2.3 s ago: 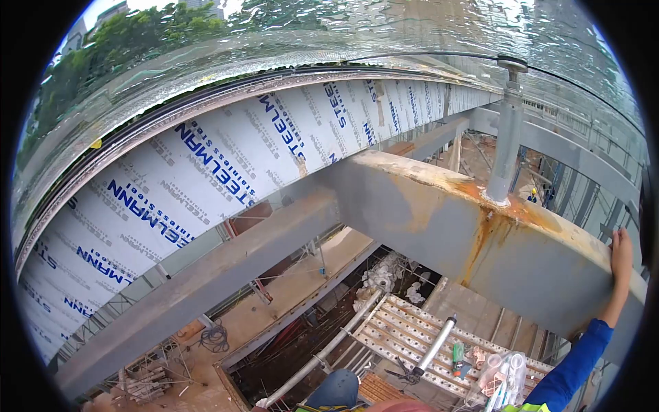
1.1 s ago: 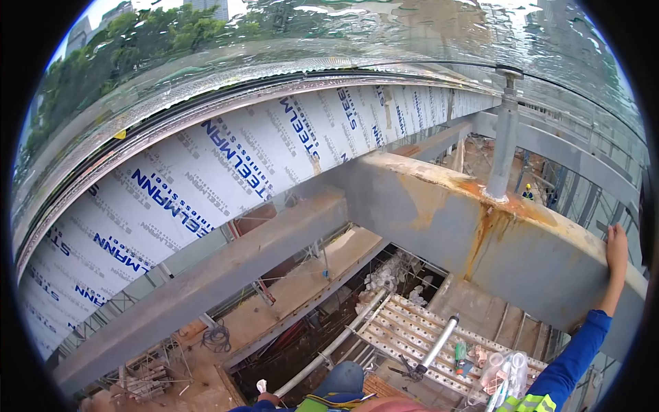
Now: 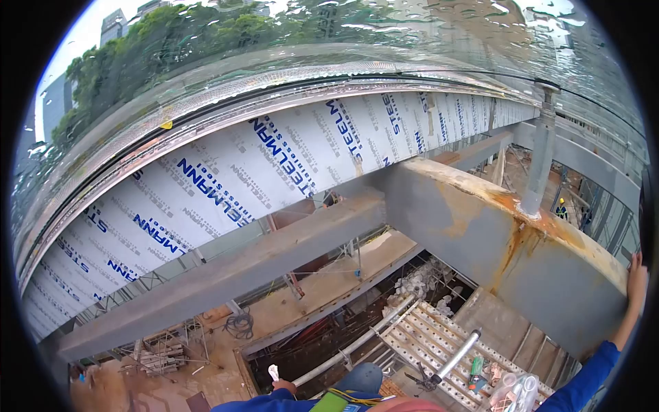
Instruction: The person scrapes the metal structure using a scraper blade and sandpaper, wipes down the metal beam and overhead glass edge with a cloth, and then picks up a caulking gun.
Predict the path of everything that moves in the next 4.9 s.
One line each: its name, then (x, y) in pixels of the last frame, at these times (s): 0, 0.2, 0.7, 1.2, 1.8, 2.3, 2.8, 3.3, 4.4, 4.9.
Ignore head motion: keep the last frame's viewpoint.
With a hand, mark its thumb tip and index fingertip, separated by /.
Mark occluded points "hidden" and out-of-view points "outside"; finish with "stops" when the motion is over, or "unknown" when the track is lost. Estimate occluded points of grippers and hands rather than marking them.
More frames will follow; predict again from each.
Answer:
white cloth rag: (274, 373) (276, 373) (277, 378) (277, 371) (279, 369) (278, 369) (277, 375) (284, 366) (299, 385) (314, 374)
left hand: (291, 385)/(281, 384) (293, 385)/(284, 383) (302, 389)/(284, 388) (292, 385)/(285, 382) (294, 382)/(287, 378) (295, 384)/(287, 379) (290, 388)/(285, 385) (300, 380)/(291, 377) (300, 387)/(305, 388) (312, 372)/(316, 374)

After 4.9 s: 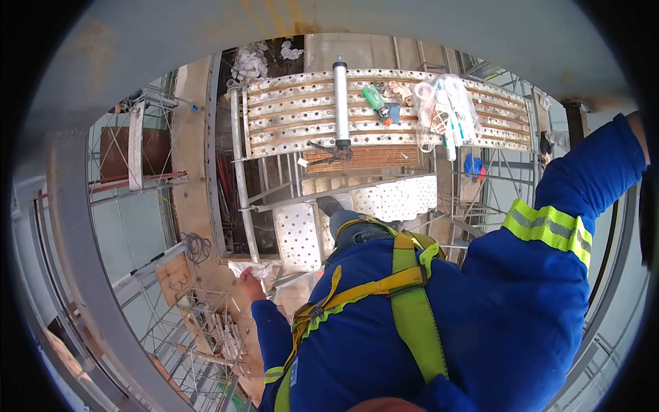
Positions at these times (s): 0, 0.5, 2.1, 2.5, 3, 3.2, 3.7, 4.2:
white cloth rag: (250, 270) (300, 286) (297, 270) (301, 248) (349, 206) (348, 209) (341, 222) (345, 210)
left hand: (248, 272)/(251, 267) (298, 288)/(299, 285) (311, 261)/(304, 263) (317, 239)/(307, 244) (355, 209)/(350, 206) (346, 218)/(347, 211) (338, 235)/(336, 224) (342, 224)/(342, 212)

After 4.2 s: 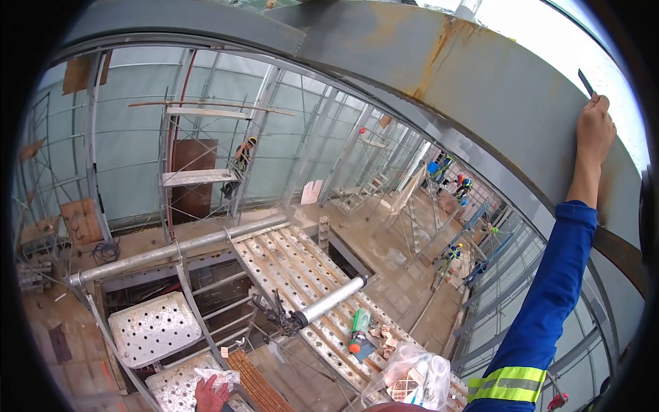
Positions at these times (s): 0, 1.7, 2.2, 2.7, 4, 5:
white cloth rag: (219, 378) hidden hidden (223, 375) (338, 331) (341, 326)
flat metal scraper blade: (586, 83) hidden hidden hidden hidden (363, 343)

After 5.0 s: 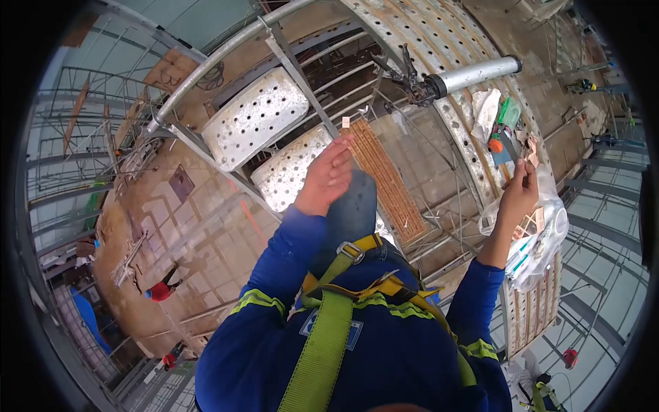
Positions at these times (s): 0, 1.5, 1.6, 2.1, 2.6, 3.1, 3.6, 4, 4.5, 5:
flat metal scraper blade: (510, 147) (496, 169) stops
silver caulking gun: (472, 76) (472, 76) (472, 76) (472, 76) (472, 76) (472, 76) (472, 76) (477, 73) (480, 71) (349, 41)
small crumpled white wad: hidden (466, 188) (463, 192) (429, 194) (426, 224) (581, 216) hidden hidden hidden hidden
left hand: (342, 144)/(350, 138) (464, 160)/(468, 156) (446, 142)/(445, 135) (409, 144)/(402, 131) (431, 171)/(423, 147) (424, 188)/(427, 182) (433, 126)/(436, 112) (453, 98)/(447, 69) (450, 93)/(443, 75) (332, 137)/(324, 112)
right hand: (520, 160)/(516, 161) (470, 212)/(480, 192) (458, 220)/(466, 197) (430, 220)/(429, 201) (426, 230)/(422, 224) (571, 226)/(573, 231) (510, 237)/(524, 231) (512, 278)/(521, 275) (506, 277)/(513, 274) (525, 252)/(535, 248)

